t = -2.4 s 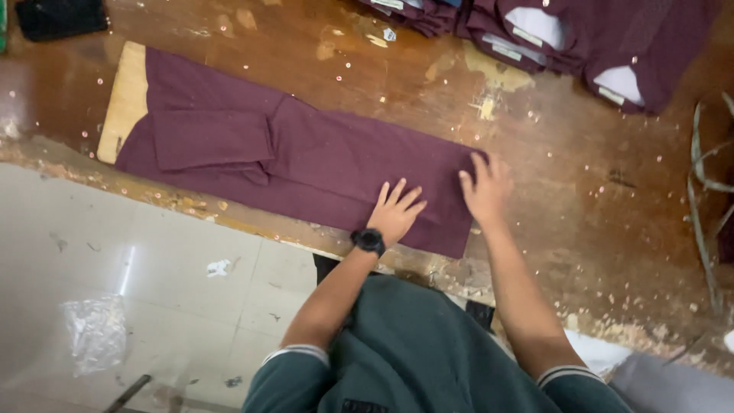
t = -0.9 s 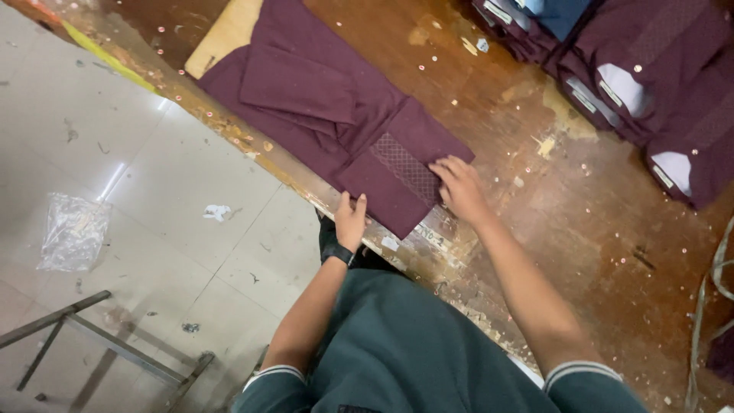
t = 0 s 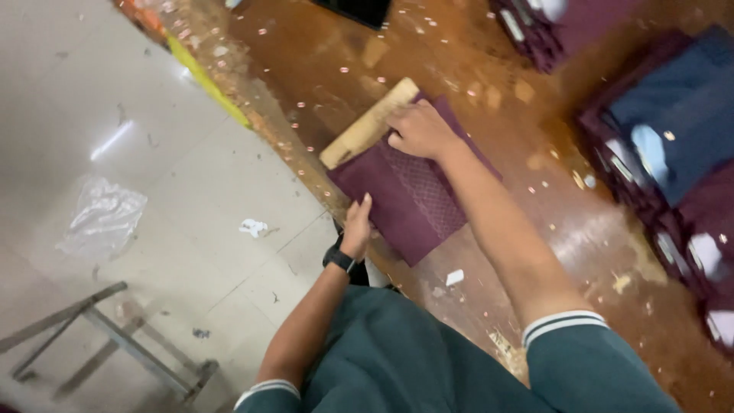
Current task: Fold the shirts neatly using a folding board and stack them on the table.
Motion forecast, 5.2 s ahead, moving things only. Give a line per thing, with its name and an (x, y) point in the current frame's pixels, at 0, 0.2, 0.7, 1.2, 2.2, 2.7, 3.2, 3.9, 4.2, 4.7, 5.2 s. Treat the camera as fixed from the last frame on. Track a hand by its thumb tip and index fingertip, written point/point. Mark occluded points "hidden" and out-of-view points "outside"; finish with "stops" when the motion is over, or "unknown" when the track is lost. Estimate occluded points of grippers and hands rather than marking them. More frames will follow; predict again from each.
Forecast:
maroon shirt: (413, 184) (417, 183) (428, 148) (417, 172) (425, 178) (422, 184) (411, 172) (540, 291) (568, 370) (702, 348) outside
wooden folding board: (367, 124) (367, 124) (434, 133) (425, 253) (426, 250) (456, 324) (560, 248) stops
left hand: (374, 188)/(365, 193) (350, 182)/(342, 184) (352, 187)/(342, 183) (367, 247)/(365, 239) (374, 173)/(373, 156) (395, 151)/(401, 134) (375, 196)/(359, 187) (537, 299)/(535, 286) (593, 369)/(591, 355) outside (725, 343)/outside
right hand: (395, 141)/(396, 133) (406, 117)/(408, 99) (479, 137)/(489, 125) (485, 223)/(488, 213) (454, 263)/(448, 262) (492, 375)/(487, 374) (498, 187)/(506, 186) (593, 357)/(593, 345) outside outside outside

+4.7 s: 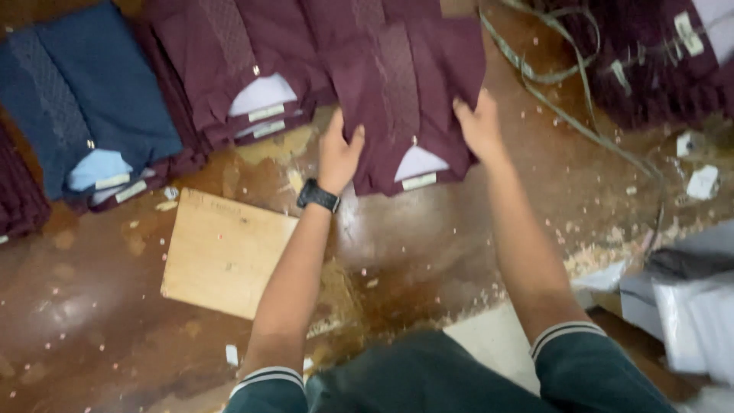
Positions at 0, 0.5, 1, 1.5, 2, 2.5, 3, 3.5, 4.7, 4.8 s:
maroon shirt: (407, 103) (375, 27) stops
left hand: (360, 124)/(349, 101) (366, 116)/(349, 81) (349, 334)/(342, 311) outside outside outside outside outside outside outside
right hand: (458, 98)/(456, 80) (428, 92)/(446, 66) (373, 306)/(369, 283) (315, 388)/(299, 376) outside outside outside outside (68, 382)/(37, 394) (1, 352)/outside

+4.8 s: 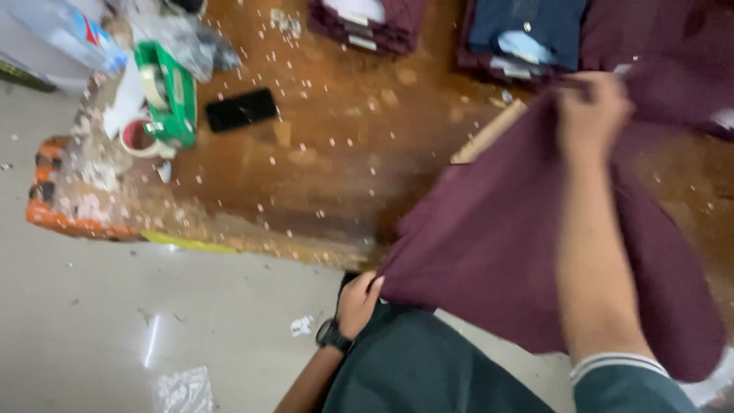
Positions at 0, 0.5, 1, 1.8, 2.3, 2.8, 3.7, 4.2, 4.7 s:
wooden folding board: (487, 133) (487, 133) (529, 155) (591, 189) (471, 184) (333, 178) (268, 163) stops
maroon shirt: (539, 241) (407, 165) (437, 163) (452, 175) (431, 173) (447, 189) (447, 189) (450, 209) (454, 162)
left hand: (379, 279)/(378, 283) (304, 162)/(298, 146) (365, 115)/(358, 97) (481, 192)/(479, 174) (401, 201)/(404, 184) (245, 200)/(249, 190) (299, 270)/(290, 257) (297, 268)/(283, 257) (331, 160)/(321, 139)
right hand: (564, 94)/(569, 82) (438, 170)/(450, 151) (516, 171)/(529, 158) (602, 184)/(604, 177) (620, 121)/(610, 122) (397, 138)/(402, 130) (521, 309)/(511, 309) (558, 296)/(556, 291) (512, 222)/(526, 211)

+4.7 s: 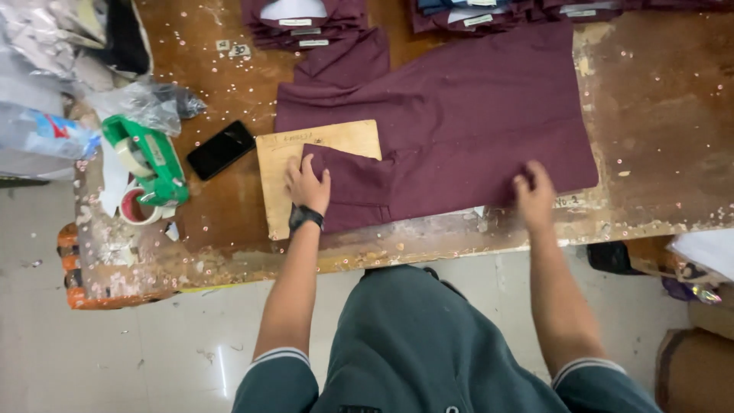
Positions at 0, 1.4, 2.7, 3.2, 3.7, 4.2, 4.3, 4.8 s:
maroon shirt: (447, 138) (438, 110) (475, 134) (550, 114) (446, 174) (415, 185) (414, 184) (349, 198)
left hand: (328, 172)/(312, 155) (314, 167)/(302, 175) (629, 228)/(660, 215) (695, 219)/outside (592, 191)/(585, 161) (466, 204)/(458, 202) (464, 208)/(448, 209) (415, 209)/(412, 202)
right hand: (522, 177)/(533, 163) (572, 130)/(568, 121) (563, 129)/(566, 121) (613, 121)/(612, 115) (561, 108)/(561, 100) (519, 156)/(498, 156) (524, 163)/(499, 165) (393, 173)/(394, 168)

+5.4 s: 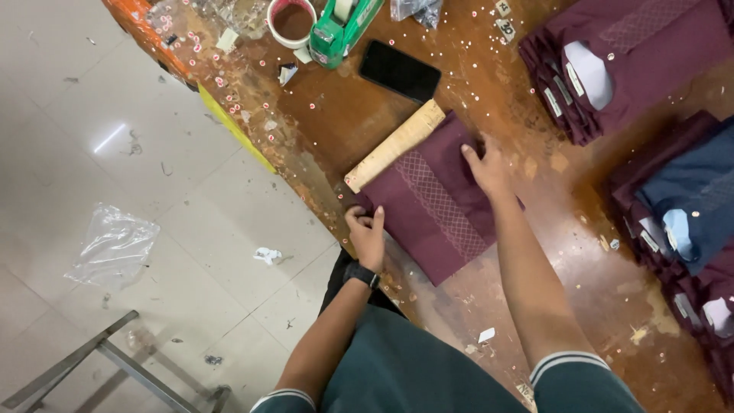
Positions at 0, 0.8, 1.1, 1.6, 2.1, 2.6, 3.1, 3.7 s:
wooden folding board: (395, 146) (448, 290) (445, 289) (452, 291) (452, 290) (479, 359) (593, 328) (593, 328)
maroon shirt: (436, 197) (450, 242) (446, 238) (448, 235) (458, 238) (469, 229) (481, 226) (505, 308)
left hand: (379, 207)/(364, 209) (389, 297)/(396, 284) (394, 280)/(391, 277) (407, 288)/(393, 270) (414, 232)/(417, 212) (436, 203)/(442, 184) (416, 230)/(401, 209) (446, 297)/(453, 273)
right hand: (463, 146)/(476, 132) (514, 268)/(504, 249) (499, 251)/(499, 243) (492, 249)/(497, 238) (463, 298)/(454, 297) outside (510, 276)/(519, 276) (499, 331)/(502, 314)

